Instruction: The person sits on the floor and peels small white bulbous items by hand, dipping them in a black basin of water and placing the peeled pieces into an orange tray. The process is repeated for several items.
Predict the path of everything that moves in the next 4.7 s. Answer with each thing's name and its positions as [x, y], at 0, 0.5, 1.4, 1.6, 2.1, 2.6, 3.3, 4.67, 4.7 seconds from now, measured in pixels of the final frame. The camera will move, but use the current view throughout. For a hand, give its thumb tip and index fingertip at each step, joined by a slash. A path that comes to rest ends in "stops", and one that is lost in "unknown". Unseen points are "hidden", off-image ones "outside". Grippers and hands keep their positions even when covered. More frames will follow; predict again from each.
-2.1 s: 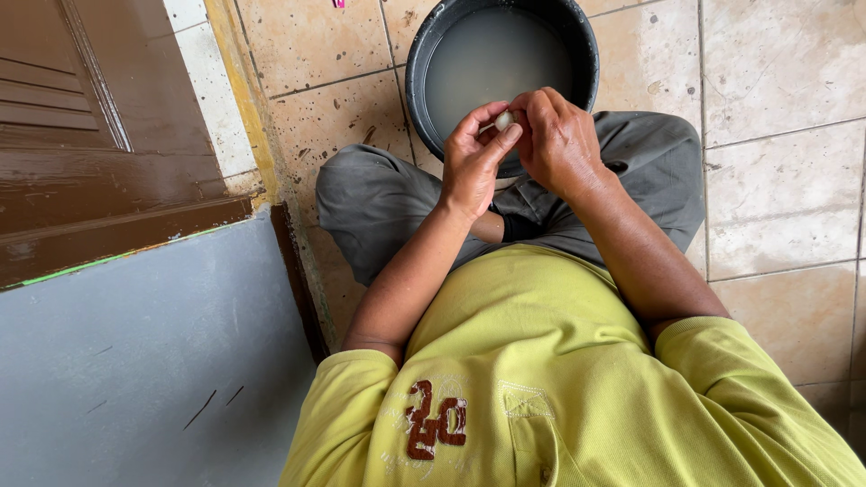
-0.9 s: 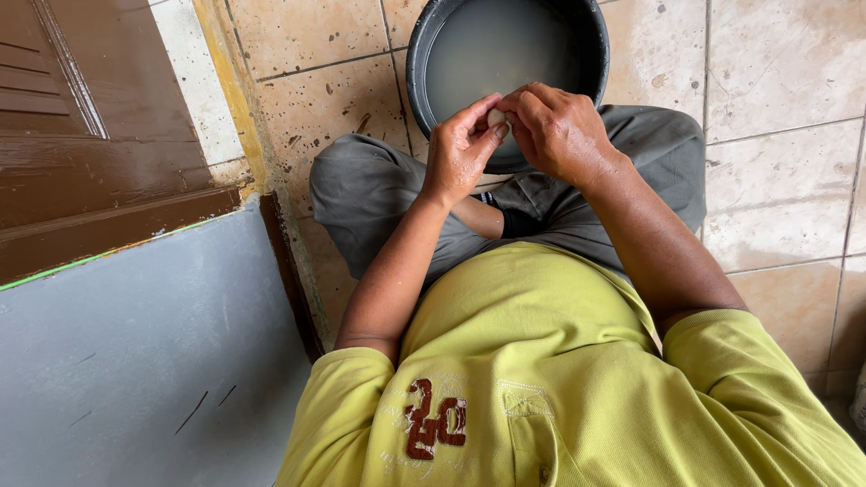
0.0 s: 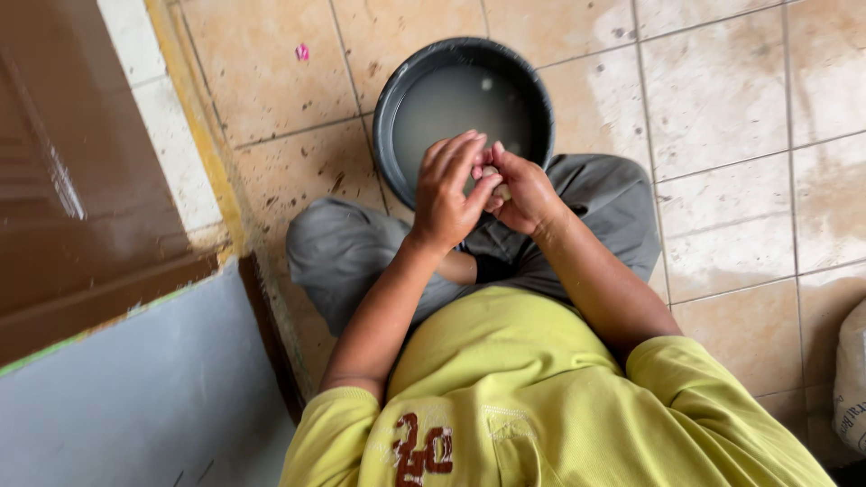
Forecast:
orange plastic tray: hidden hidden [352, 13] [364, 19] [411, 15] [484, 9] [591, 92] stops
peeled white quail egg: [499, 192] [563, 36] outside outside outside outside outside hidden hidden
peeled white quail egg: hidden [572, 60] outside outside outside hidden hidden hidden hidden
left hand: [492, 177]/[478, 139] [449, 165]/[448, 160] [469, 166]/[474, 170] [467, 176]/[475, 175] [469, 168]/[478, 165] [470, 163]/[463, 143] [460, 154]/[461, 131] [423, 158]/[416, 137] [426, 157]/[417, 135]
right hand: [501, 146]/[482, 162] [581, 24]/[573, 28] [444, 25]/[433, 3] [447, 41]/[447, 41] [520, 63]/[514, 37] [540, 92]/[550, 81] [452, 157]/[443, 144] [427, 207]/[424, 201] [427, 207]/[423, 201]

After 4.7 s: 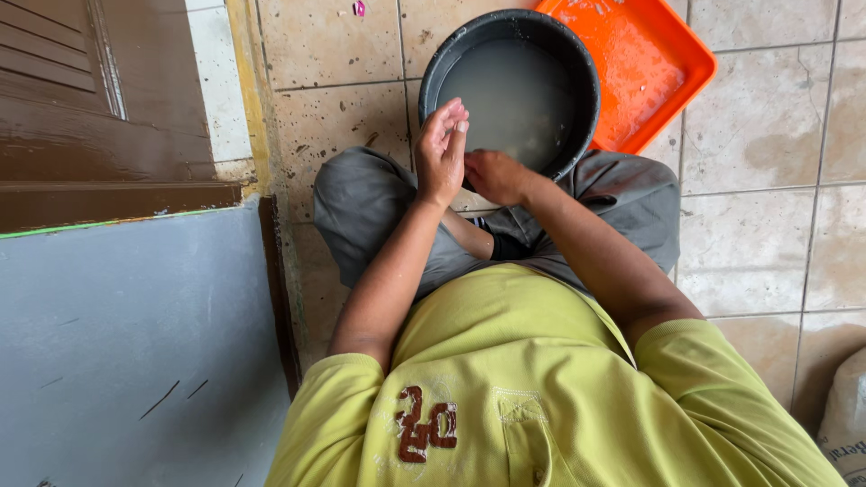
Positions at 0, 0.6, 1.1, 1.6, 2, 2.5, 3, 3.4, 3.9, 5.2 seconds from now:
small quail egg: hidden [513, 109] [530, 94] [507, 103] [513, 124] [510, 147] [515, 152] [510, 152] [510, 151] [503, 141]
left hand: [465, 117]/[461, 94] [514, 121]/[510, 99] [526, 106]/[529, 93] [497, 103]/[506, 97] [514, 135]/[515, 116] [496, 145]/[517, 135] [501, 144]/[513, 142] [498, 146]/[510, 142] [497, 145]/[510, 142] [492, 145]/[500, 129]
right hand: [456, 171]/[453, 165] [523, 110]/[514, 106] [534, 100]/[542, 95] [516, 102]/[519, 101] [522, 126]/[530, 122] [534, 143]/[531, 134] [530, 152]/[520, 135] [522, 147]/[513, 135] [520, 150]/[508, 132] [519, 140]/[518, 127]

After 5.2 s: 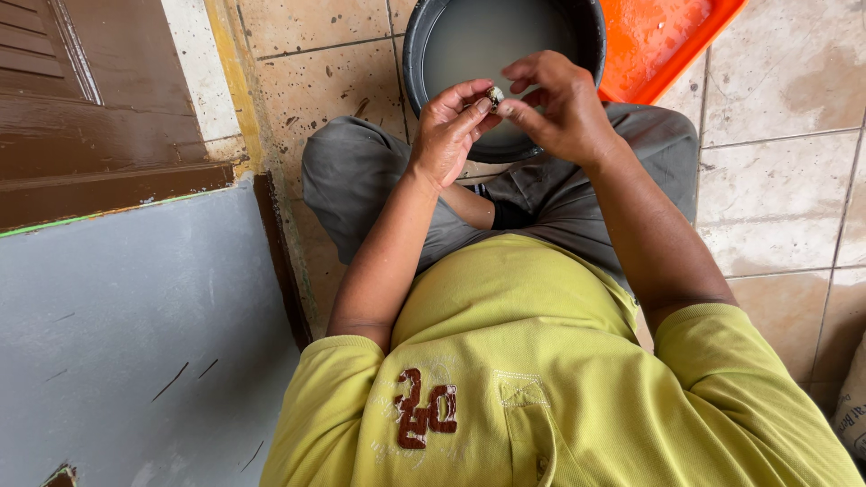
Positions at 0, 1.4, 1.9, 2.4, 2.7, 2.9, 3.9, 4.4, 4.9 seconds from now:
small quail egg: [495, 96] [498, 100] [501, 95] [485, 100] [494, 113] [494, 118] [499, 118] hidden hidden
left hand: [483, 102]/[492, 83] [495, 112]/[499, 92] [487, 101]/[496, 76] [470, 99]/[484, 81] [484, 111]/[493, 97] [485, 115]/[493, 104] [491, 109]/[505, 103] [485, 105]/[485, 99] [491, 108]/[488, 102]
right hand: [511, 95]/[510, 79] [513, 96]/[511, 89] [519, 97]/[521, 93] [543, 82]/[533, 72] [507, 106]/[504, 100] [505, 114]/[503, 106] [522, 100]/[523, 94] [505, 106]/[505, 96] [507, 105]/[509, 97]

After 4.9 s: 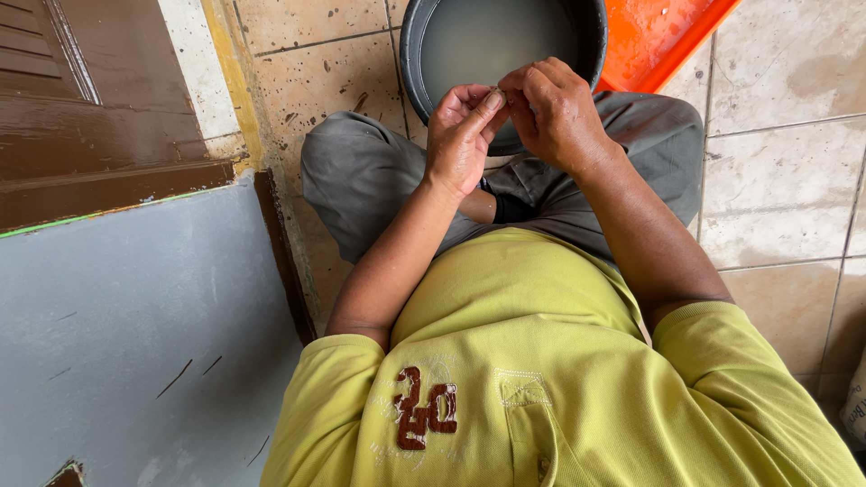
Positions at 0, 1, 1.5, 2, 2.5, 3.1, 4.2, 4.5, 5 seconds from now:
small quail egg: hidden [496, 101] [496, 101] [507, 111] [515, 112] [497, 103] [491, 99] [485, 86] [635, 42]
left hand: [490, 98]/[487, 92] [480, 97]/[488, 92] [484, 98]/[490, 88] [493, 105]/[500, 96] [504, 105]/[509, 95] [500, 111]/[507, 86] [494, 110]/[501, 79] [478, 86]/[502, 63] [479, 76]/[474, 47]
right hand: [506, 94]/[508, 86] [507, 92]/[506, 86] [509, 107]/[506, 90] [525, 110]/[519, 99] [529, 114]/[533, 102] [529, 103]/[530, 95] [521, 81]/[522, 76] [533, 63]/[525, 52] [641, 5]/outside

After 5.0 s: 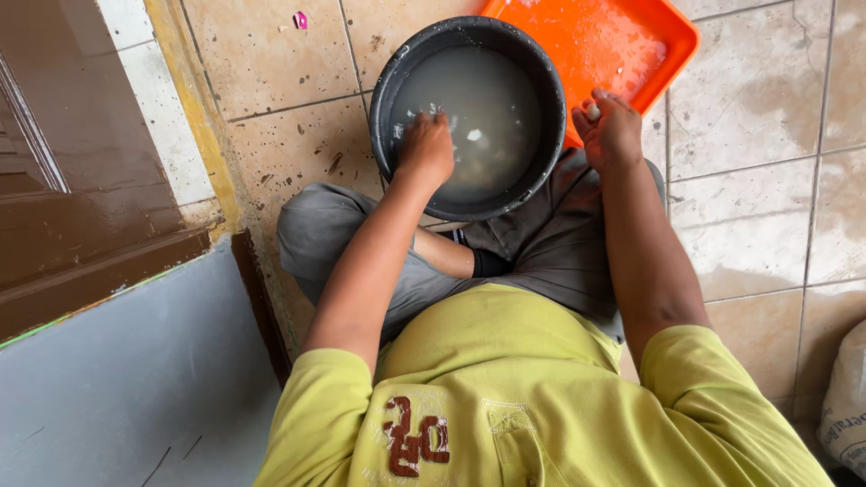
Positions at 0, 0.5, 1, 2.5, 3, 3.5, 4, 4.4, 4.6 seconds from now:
small quail egg: hidden hidden hidden hidden hidden hidden [443, 199] [473, 148] [470, 158]
left hand: [448, 144]/[442, 116] [450, 161]/[453, 156] [436, 151]/[446, 147] [444, 117]/[433, 88] [426, 144]/[427, 132] [421, 155]/[422, 144] [428, 159]/[426, 144] [466, 155]/[465, 135] [464, 161]/[463, 139]
right hand: [595, 80]/[592, 74] [479, 157]/[467, 146] [477, 186]/[472, 179] [468, 182]/[466, 168] [447, 195]/[441, 182] [441, 200]/[440, 186] [446, 204]/[439, 188] [476, 159]/[476, 149] [479, 160]/[482, 151]

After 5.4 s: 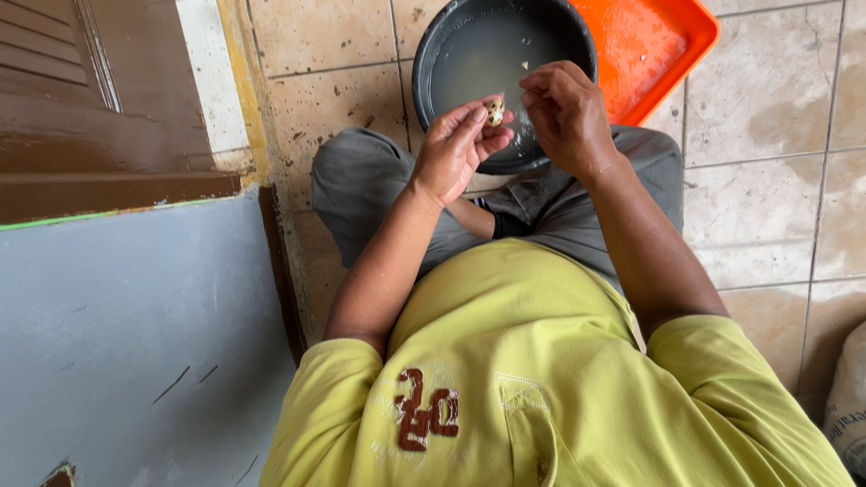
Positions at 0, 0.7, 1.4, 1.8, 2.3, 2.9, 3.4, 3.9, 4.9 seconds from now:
small quail egg: [495, 114] [504, 117] [506, 118] [508, 137] [503, 115] [508, 109] [503, 110] [502, 114] [503, 119]
left hand: [478, 110]/[500, 98] [491, 116]/[507, 105] [489, 117]/[505, 104] [490, 127]/[502, 126] [487, 121]/[497, 98] [504, 124]/[505, 103] [492, 118]/[500, 95] [491, 118]/[501, 102] [489, 121]/[503, 102]
right hand: [527, 93]/[526, 82] [518, 114]/[516, 101] [540, 97]/[531, 88] [520, 130]/[513, 116] [535, 96]/[526, 88] [519, 108]/[521, 98] [520, 117]/[524, 112] [514, 114]/[511, 104] [517, 123]/[520, 109]

